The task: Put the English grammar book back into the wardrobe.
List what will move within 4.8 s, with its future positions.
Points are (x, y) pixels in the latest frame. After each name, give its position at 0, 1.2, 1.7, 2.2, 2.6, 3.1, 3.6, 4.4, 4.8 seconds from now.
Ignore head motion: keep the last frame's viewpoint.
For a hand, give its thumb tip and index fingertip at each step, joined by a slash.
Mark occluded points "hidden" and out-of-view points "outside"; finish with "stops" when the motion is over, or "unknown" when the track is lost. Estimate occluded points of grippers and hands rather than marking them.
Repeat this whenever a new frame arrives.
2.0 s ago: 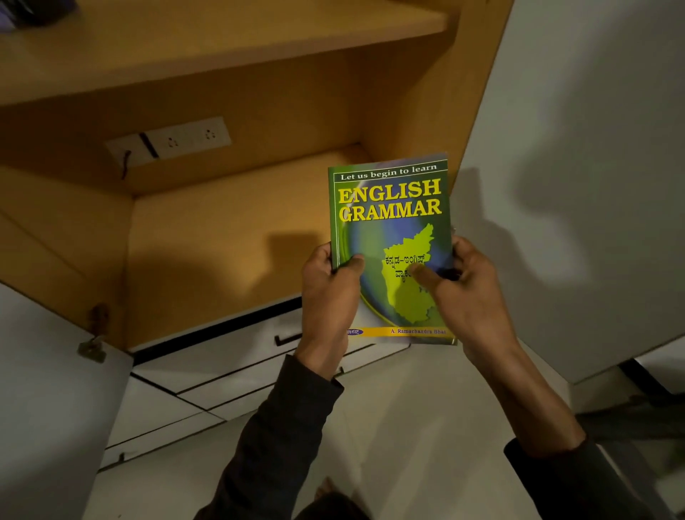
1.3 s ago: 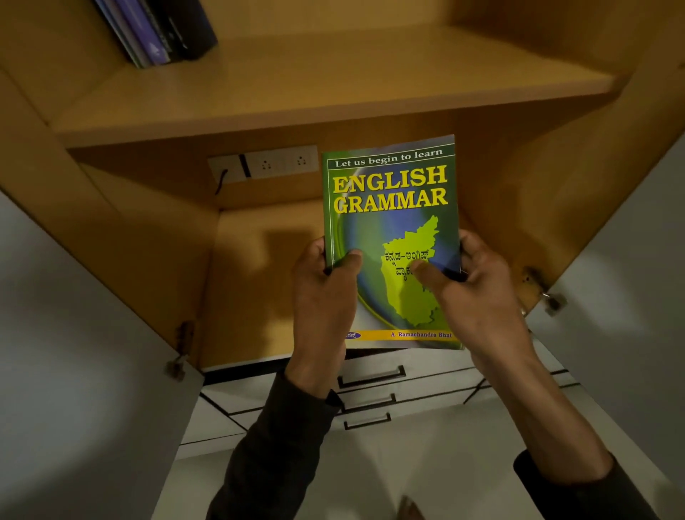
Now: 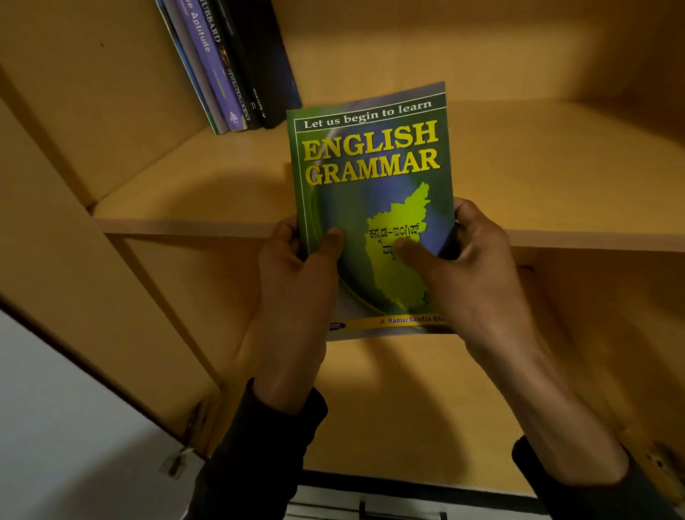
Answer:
green English Grammar book: (374, 214) (307, 35) (287, 49) (264, 49) (258, 54) (258, 49) (260, 46) (266, 45) (266, 44)
left hand: (336, 229)/(333, 216) (279, 23)/(274, 47) (265, 52)/(263, 51) (256, 61)/(247, 68) (254, 63)/(248, 77) (256, 72)/(238, 60) (257, 76)/(248, 70) (262, 76)/(255, 77) (262, 75)/(255, 76)
right hand: (394, 242)/(409, 210) (325, 43)/(328, 27) (299, 63)/(311, 45) (257, 130)/(276, 62) (256, 123)/(272, 65) (260, 121)/(272, 67) (257, 115)/(272, 67) (261, 110)/(277, 70) (263, 111)/(274, 69)

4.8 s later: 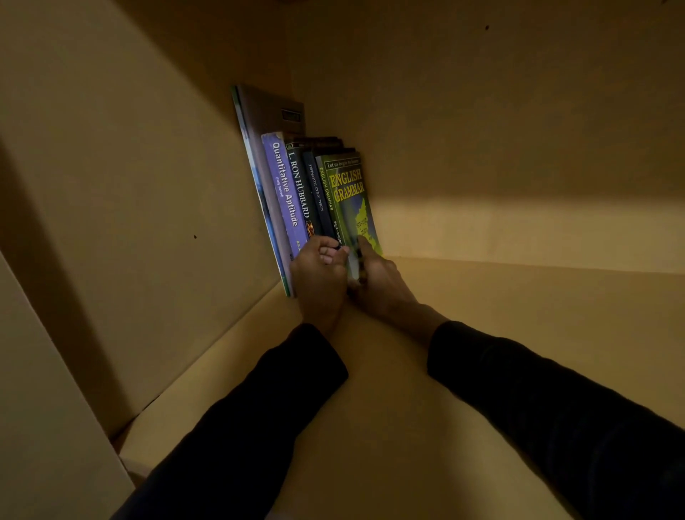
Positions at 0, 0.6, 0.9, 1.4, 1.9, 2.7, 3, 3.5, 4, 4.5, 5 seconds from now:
left hand: (345, 246)/(338, 246) (344, 245)/(338, 251) (343, 245)/(339, 254) (333, 245)/(335, 262) (355, 253)/(354, 259) (374, 292)/(367, 283) (391, 315)/(376, 299) (395, 356)/(372, 332) (401, 478)/(374, 413) outside unknown
right hand: (340, 278)/(357, 234) (340, 284)/(357, 240) (339, 284)/(358, 250) (362, 270)/(371, 256) (378, 274)/(389, 260) (402, 310)/(415, 288) (428, 330)/(440, 296) (442, 370)/(463, 333) (458, 511)/(490, 448) unknown

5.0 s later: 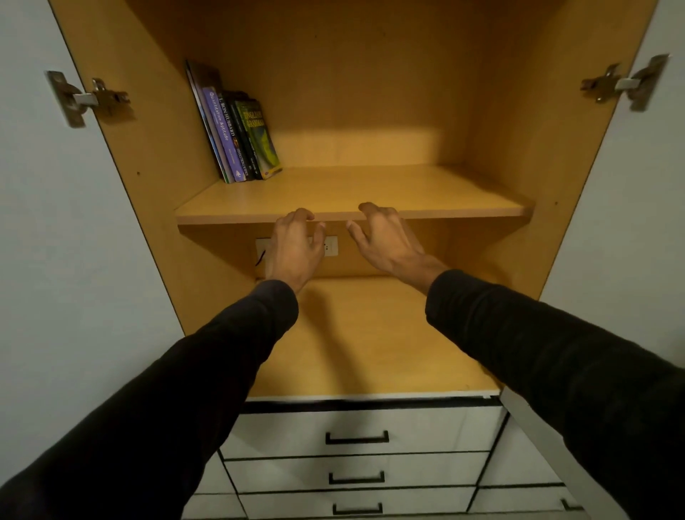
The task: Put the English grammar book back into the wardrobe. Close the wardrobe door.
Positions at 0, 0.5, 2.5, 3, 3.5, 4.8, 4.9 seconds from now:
white wardrobe door with WS 14 label: (637, 214) (637, 214) (637, 214) (637, 214) (637, 214) outside outside
left hand: (321, 221)/(311, 214) (304, 232)/(295, 223) unknown
right hand: (350, 221)/(362, 213) (351, 236)/(369, 223) outside outside outside outside outside

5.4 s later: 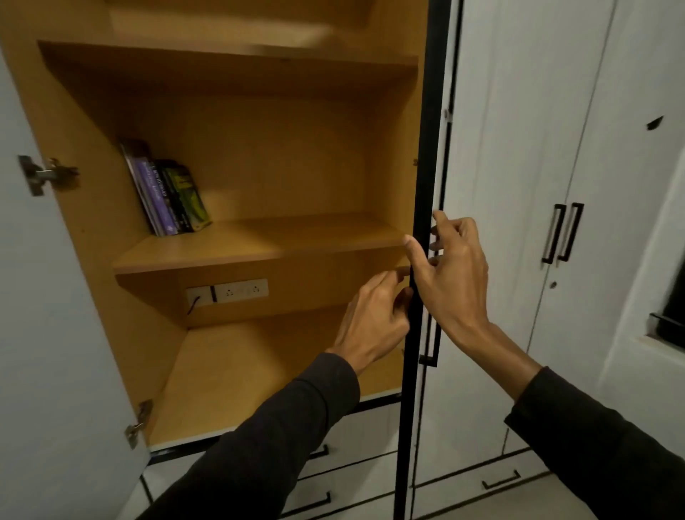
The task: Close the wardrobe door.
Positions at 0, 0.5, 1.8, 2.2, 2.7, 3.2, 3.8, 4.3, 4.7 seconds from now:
white wardrobe door with WS 14 label: (435, 193) (369, 235) (369, 235) (369, 235) (369, 235) (369, 235) (352, 233) (356, 229) (359, 231)
plain white wardrobe door: (48, 311) (48, 311) outside outside outside outside (84, 251) (117, 244) (140, 250)
left hand: (405, 301)/(410, 287) (266, 293)/(261, 254) outside outside outside (65, 283)/outside (192, 274)/(141, 233) (233, 261)/(185, 224) (217, 286)/(220, 284)
right hand: (408, 234)/(435, 207) (284, 261)/(288, 232) outside/(1, 341) (59, 362)/(78, 330) (38, 374)/(62, 316) (126, 351)/(132, 300) (302, 253)/(315, 230) (309, 252)/(319, 241) (314, 252)/(312, 261)

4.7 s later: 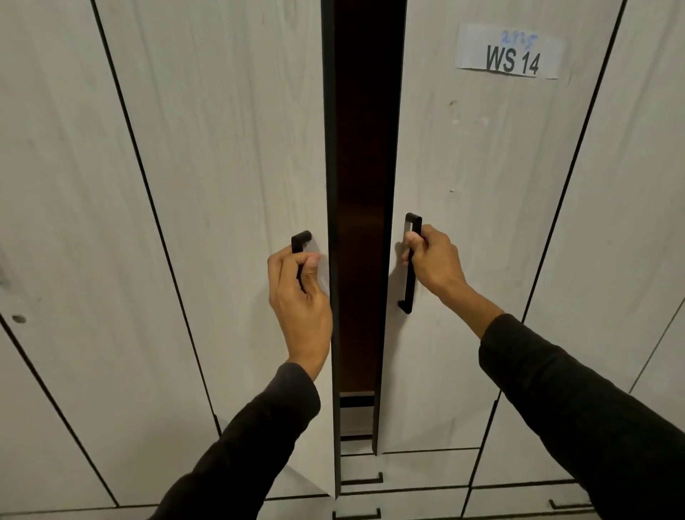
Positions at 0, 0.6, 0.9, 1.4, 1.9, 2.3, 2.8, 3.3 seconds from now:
white wardrobe door with WS 14 label: (478, 209) (478, 204) (474, 202) (472, 195) (472, 188) (465, 183) (453, 183) (453, 182)
plain white wardrobe door: (241, 214) (254, 208) (260, 207) (264, 201) (267, 200) (263, 194) (258, 193) (254, 190)
left hand: (311, 260)/(313, 257) (327, 253)/(329, 250) (336, 244)/(339, 245) (344, 235)/(349, 236) (348, 229)/(353, 232) (349, 224)/(355, 228) (349, 221)/(354, 223) (351, 223)/(350, 234)
right hand: (412, 230)/(406, 240) (409, 228)/(404, 241) (402, 225)/(399, 238) (394, 225)/(391, 234) (382, 222)/(381, 228) (380, 223)/(379, 225) (375, 222)/(373, 221) (374, 214)/(378, 224)

